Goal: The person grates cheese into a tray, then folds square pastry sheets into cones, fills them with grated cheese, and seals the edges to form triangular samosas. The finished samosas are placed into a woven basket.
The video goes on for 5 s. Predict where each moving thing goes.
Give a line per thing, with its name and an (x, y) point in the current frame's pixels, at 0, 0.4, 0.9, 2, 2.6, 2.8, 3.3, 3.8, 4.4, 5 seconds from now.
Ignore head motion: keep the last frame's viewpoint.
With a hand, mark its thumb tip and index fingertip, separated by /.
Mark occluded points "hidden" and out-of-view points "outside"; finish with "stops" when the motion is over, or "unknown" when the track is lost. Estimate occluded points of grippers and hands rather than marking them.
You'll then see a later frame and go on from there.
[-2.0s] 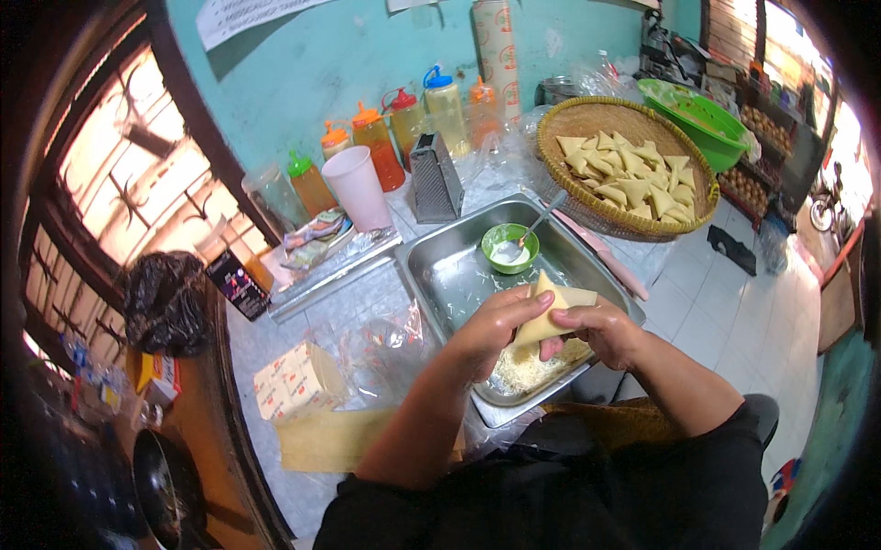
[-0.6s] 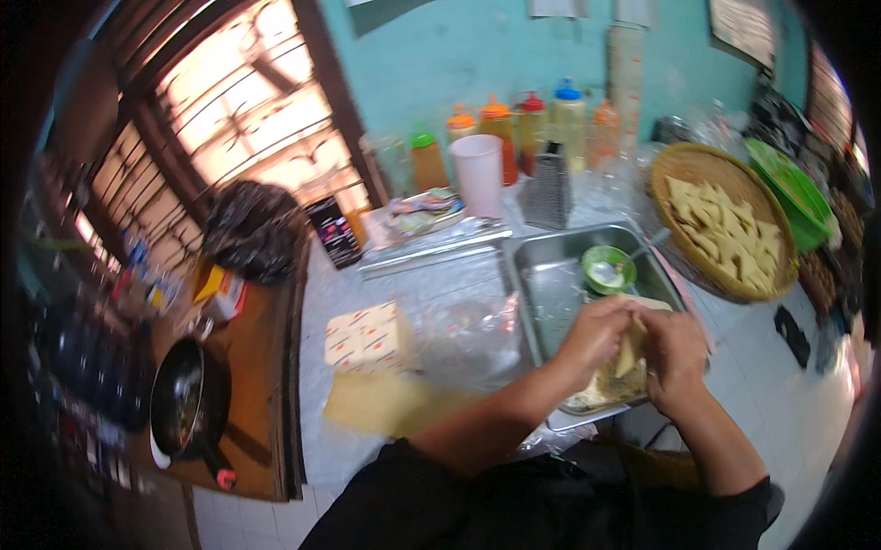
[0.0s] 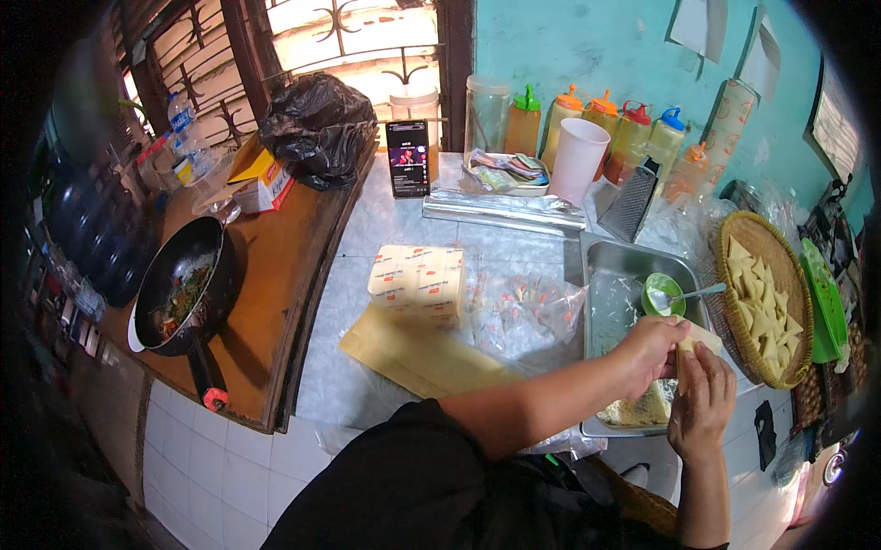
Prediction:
folded triangular samosa: (697, 344) (705, 360) (701, 354) (705, 347) (708, 324) (718, 356) (696, 382) (713, 369) (713, 352) (640, 272)
left hand: (687, 322)/(695, 330) (700, 339)/(708, 352) (698, 354)/(706, 349) (714, 358)/(726, 344) (704, 330)/(713, 312) (713, 368)/(725, 340) (703, 346)/(712, 344) (712, 329)/(725, 340) (714, 363)/(707, 362) (641, 259)/(642, 260)
right hand: (686, 385)/(691, 355) (712, 384)/(712, 354) (721, 371)/(715, 348) (691, 375)/(724, 328) (689, 390)/(672, 371) (748, 378)/(721, 336) (691, 393)/(717, 346) (708, 382)/(724, 340) (710, 378)/(717, 330) (715, 301)/(709, 278)

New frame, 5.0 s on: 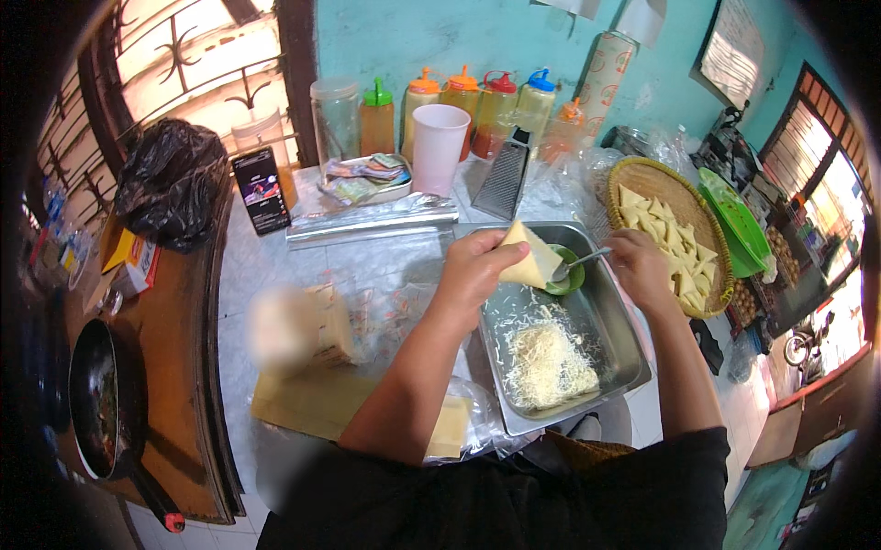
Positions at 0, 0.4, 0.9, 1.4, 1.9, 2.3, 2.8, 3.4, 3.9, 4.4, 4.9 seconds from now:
folded triangular samosa: (526, 258) (522, 261) (532, 279) (526, 282) (524, 284) (530, 296) (534, 299) (531, 283) (532, 273) (538, 275) (616, 305)
metal spoon: (580, 261) (576, 269) (588, 275) (575, 291) (581, 290) (574, 291) (575, 289) (587, 290) (591, 288) (602, 268) hidden
left hand: (525, 247)/(526, 244) (521, 247)/(522, 246) (533, 265)/(534, 263) (528, 267)/(532, 266) (525, 269)/(529, 266) (538, 283)/(539, 279) (543, 288)/(543, 283) (533, 268)/(538, 267) (530, 261)/(537, 255) (539, 265)/(546, 258) (618, 300)/(629, 284)
right hand: (616, 260)/(605, 239) (604, 272)/(594, 258) (613, 297)/(606, 292) (608, 306)/(601, 298) (616, 303)/(610, 296) (603, 303)/(601, 294) (609, 304)/(606, 296) (626, 305)/(624, 297) (624, 301)/(623, 294) (634, 287)/(629, 274) (611, 348)/(606, 272)

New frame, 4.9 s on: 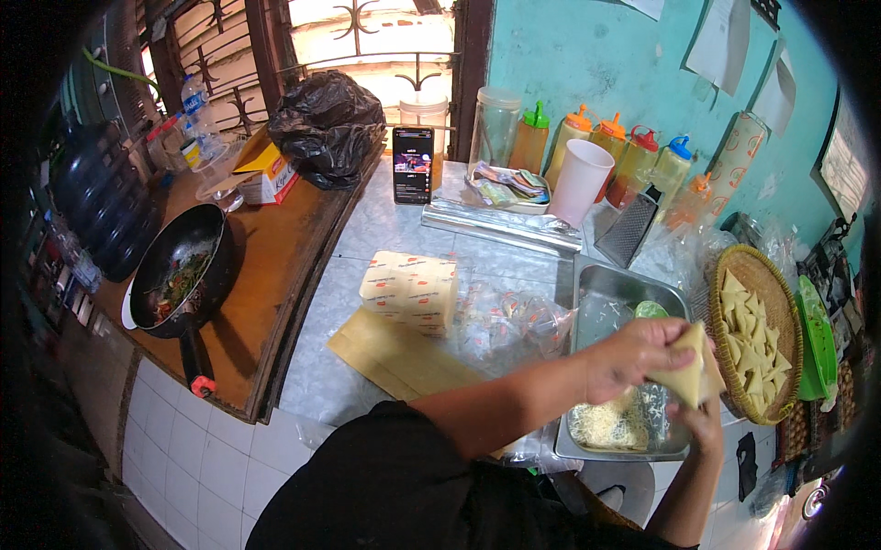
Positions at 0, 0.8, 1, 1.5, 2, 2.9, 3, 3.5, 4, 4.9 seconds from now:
folded triangular samosa: (691, 364) (702, 376) (692, 358) (659, 359) (649, 340) (633, 371) (707, 332) hidden hidden hidden
left hand: (696, 354)/(708, 347) (705, 391)/(718, 348) (699, 367)/(707, 327) (679, 333)/(678, 311) (637, 283)/(665, 299) (608, 256)/(610, 220) (612, 251)/(613, 197) (510, 318)/(525, 287) (502, 441)/(520, 412) (499, 404)/(496, 399)
right hand: (673, 406)/(691, 336) (681, 418)/(728, 363) (672, 403)/(714, 347) (641, 386)/(693, 332) (584, 450)/(602, 397) (655, 364)/(660, 323) (713, 346)/(716, 323) (837, 423)/(842, 400) unknown

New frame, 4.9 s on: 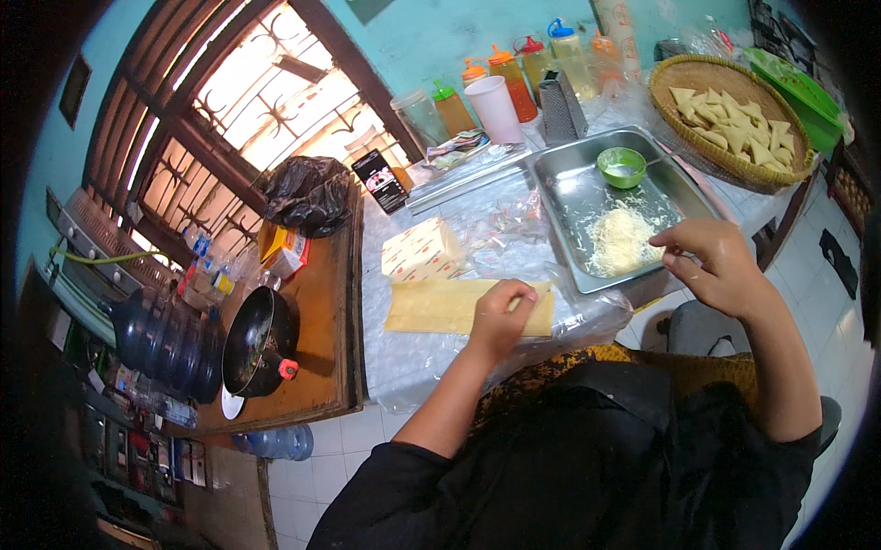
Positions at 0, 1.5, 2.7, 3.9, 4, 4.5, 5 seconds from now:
long pastry sheet: (461, 307) (479, 307) (538, 296) (569, 306) (568, 308) (565, 315) (564, 318)
left hand: (532, 296)/(529, 295) (402, 299)/(390, 299) (600, 348)/(593, 292) (576, 330)/(569, 297) (573, 325)/(568, 300) (571, 327)/(571, 308) (570, 328)/(568, 312)
right hand: (675, 261)/(665, 245) (612, 335)/(609, 326) (613, 296)/(610, 297) (585, 316)/(583, 311) (583, 316)/(579, 311) (582, 322)/(581, 316) (583, 330)/(581, 319)

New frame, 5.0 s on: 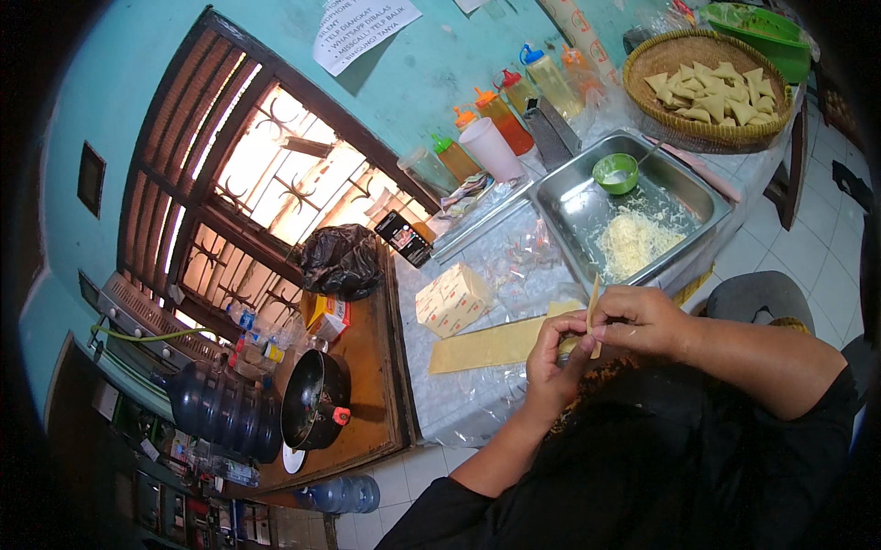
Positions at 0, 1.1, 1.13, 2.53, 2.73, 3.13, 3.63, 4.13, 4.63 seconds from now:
long pastry sheet: (575, 330) (577, 329) (577, 329) (542, 287) (557, 278) (676, 241) (657, 270) (701, 205) (700, 205)
left hand: (589, 339)/(585, 324) (585, 338)/(584, 331) (584, 338)/(583, 331) (411, 310)/(420, 293) (410, 331)/(416, 317) (413, 351)/(418, 341) (649, 344)/(597, 253) (685, 260)/(636, 177) (673, 241)/(665, 182)
right hand: (599, 338)/(597, 329) (593, 337)/(599, 335) (593, 339)/(598, 337) (652, 225)/(628, 217) (684, 181)/(660, 176) (753, 126)/(736, 123) (685, 234)/(660, 228) (736, 195)/(709, 167) (741, 200)/(707, 182)

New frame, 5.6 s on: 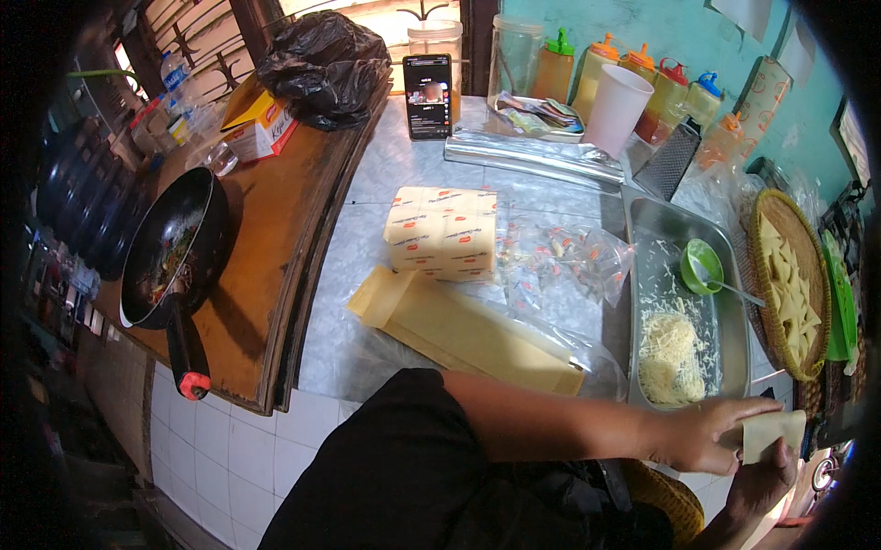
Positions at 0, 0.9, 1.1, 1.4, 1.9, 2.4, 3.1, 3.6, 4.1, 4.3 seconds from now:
long pastry sheet: (771, 436) (737, 416) (726, 413) (725, 404) (722, 381) (703, 393) (703, 452) (722, 398) (701, 281) (688, 280)
left hand: (731, 467)/(780, 407) (736, 359)/(754, 390) (733, 348)/(750, 378) (735, 338)/(751, 365) (724, 315)/(746, 340) (721, 320)/(738, 348) (679, 473)/(697, 447) (694, 435)/(722, 385) (700, 324)/(713, 272) (691, 320)/(695, 269)
right hand: (780, 446)/(785, 411) (750, 440)/(766, 414) (714, 447)/(737, 427) (703, 444)/(724, 421) (732, 428)/(743, 406) (712, 415)/(730, 357) (727, 442)/(735, 409) (727, 440)/(740, 419) (720, 385)/(724, 356) (707, 356)/(705, 326)

